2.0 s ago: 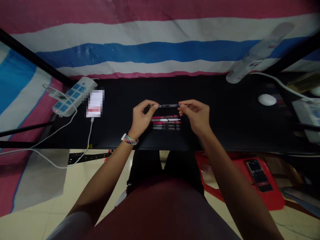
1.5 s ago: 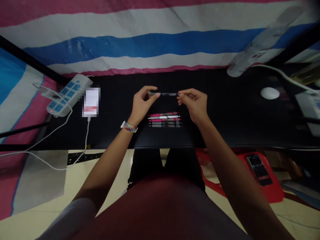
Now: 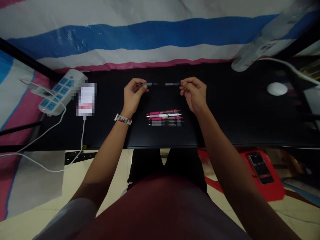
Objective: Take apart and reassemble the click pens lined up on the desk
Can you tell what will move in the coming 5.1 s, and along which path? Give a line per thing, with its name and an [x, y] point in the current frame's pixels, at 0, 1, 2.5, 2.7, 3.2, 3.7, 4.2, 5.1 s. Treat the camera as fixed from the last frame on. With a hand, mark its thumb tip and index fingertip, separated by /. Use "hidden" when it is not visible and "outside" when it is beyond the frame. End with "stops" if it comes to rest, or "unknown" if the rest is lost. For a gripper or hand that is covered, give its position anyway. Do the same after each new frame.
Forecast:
left hand: [149, 83]/[145, 82] [153, 87]/[150, 88] [155, 88]/[153, 89] [156, 91]/[153, 88] [158, 88]/[154, 84] [159, 87]/[155, 84] [159, 85]/[153, 84] [156, 84]/[151, 82]
right hand: [180, 78]/[182, 82] [174, 88]/[175, 86] [174, 87]/[175, 86] [174, 86]/[175, 87] [182, 76]/[172, 79] [185, 73]/[175, 76] [179, 79]/[176, 78] [178, 78]/[176, 77]

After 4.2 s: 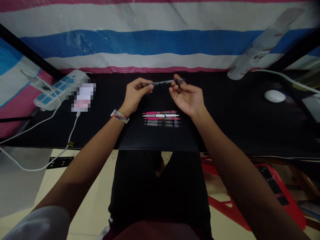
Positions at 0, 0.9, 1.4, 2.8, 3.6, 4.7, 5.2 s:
gray click pen: [164, 83] [162, 82] [165, 82] [164, 83] [163, 103] [161, 110] [162, 107]
left hand: [157, 86]/[152, 85] [154, 84]/[150, 84] [157, 86]/[151, 85] [154, 86]/[150, 86] [158, 100]/[155, 103] [148, 97]/[149, 97] [153, 96]/[157, 100]
right hand: [176, 81]/[173, 80] [176, 79]/[174, 80] [178, 81]/[179, 75] [176, 80]/[175, 77] [170, 106]/[170, 104] [181, 100]/[179, 99] [172, 101]/[168, 100]

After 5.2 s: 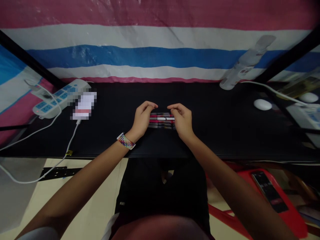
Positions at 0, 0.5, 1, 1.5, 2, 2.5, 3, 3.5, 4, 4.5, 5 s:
gray click pen: [162, 114] [160, 106] stops
gray click pen: [162, 127] [160, 119] [162, 119] [162, 120] [158, 122] [162, 94] stops
gray click pen: [162, 125] [160, 116] stops
pink click pen: [162, 117] [160, 108] stops
white and pink click pen: [162, 119] [160, 111] stops
pink click pen: [162, 122] [160, 114] stops
left hand: [153, 104]/[157, 108] [154, 101]/[159, 102] [156, 107]/[161, 105] [153, 106]/[160, 106] [150, 94]/[153, 93] [150, 82]/[154, 89] [157, 95]/[157, 93] [153, 92]/[153, 90] [153, 93]/[155, 92] [156, 88]/[155, 91] [156, 87]/[154, 92]
right hand: [171, 109]/[167, 108] [166, 104]/[162, 105] [169, 106]/[164, 106] [169, 107]/[164, 105] [161, 123]/[159, 124] [167, 97]/[165, 97] [166, 93]/[164, 93] [171, 92]/[171, 90] stops

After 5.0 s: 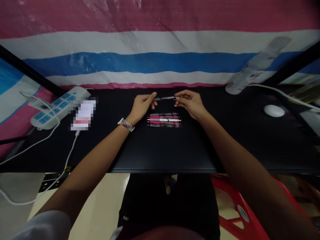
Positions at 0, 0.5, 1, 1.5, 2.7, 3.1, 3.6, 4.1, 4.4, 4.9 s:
gray click pen: [165, 98] [165, 97] [163, 95] [164, 93] [166, 92] [165, 92] [166, 92] [165, 91] [165, 96] [164, 97]
left hand: [158, 94]/[157, 99] [158, 94]/[156, 101] [154, 88]/[151, 99] [151, 94]/[151, 91] [152, 88]/[148, 96] [148, 84]/[147, 99] [150, 90]/[147, 94] [149, 94]/[148, 89] [156, 93]/[154, 99] [157, 92]/[155, 94]
right hand: [172, 98]/[176, 96] [174, 96]/[176, 94] [173, 98]/[174, 95] [178, 95]/[182, 91] [182, 94]/[185, 90] [185, 92]/[186, 90] [186, 92]/[188, 89] [186, 91]/[188, 89] [177, 94]/[179, 94] [175, 90]/[178, 96]

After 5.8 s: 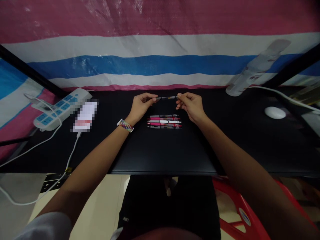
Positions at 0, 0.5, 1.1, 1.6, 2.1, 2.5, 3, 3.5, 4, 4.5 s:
right hand: [174, 91]/[179, 100] [182, 89]/[174, 93] [180, 93]/[177, 92] [182, 91]/[179, 87] [183, 91]/[179, 89] [186, 89]/[180, 87] [184, 89]/[181, 89] [184, 90]/[181, 89] [184, 89]/[180, 89] [172, 97]/[172, 97]

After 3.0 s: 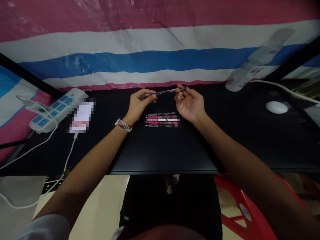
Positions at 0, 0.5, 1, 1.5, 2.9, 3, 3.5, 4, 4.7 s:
gray click pen: [166, 91] [165, 92] [165, 92] [164, 98] [162, 112] stops
left hand: [158, 95]/[155, 93] [157, 94]/[154, 92] [156, 95]/[154, 92] [158, 100]/[157, 98] [155, 105]/[157, 107] [153, 101]/[156, 103] [156, 100]/[160, 104] [156, 100]/[160, 105] [154, 98]/[157, 103]
right hand: [182, 85]/[179, 85] [182, 87]/[179, 85] [182, 85]/[178, 85] [170, 94]/[170, 94] [172, 103]/[171, 107] [173, 101]/[171, 104] [170, 103]/[165, 106] [168, 104]/[164, 109] [156, 133]/[156, 130]

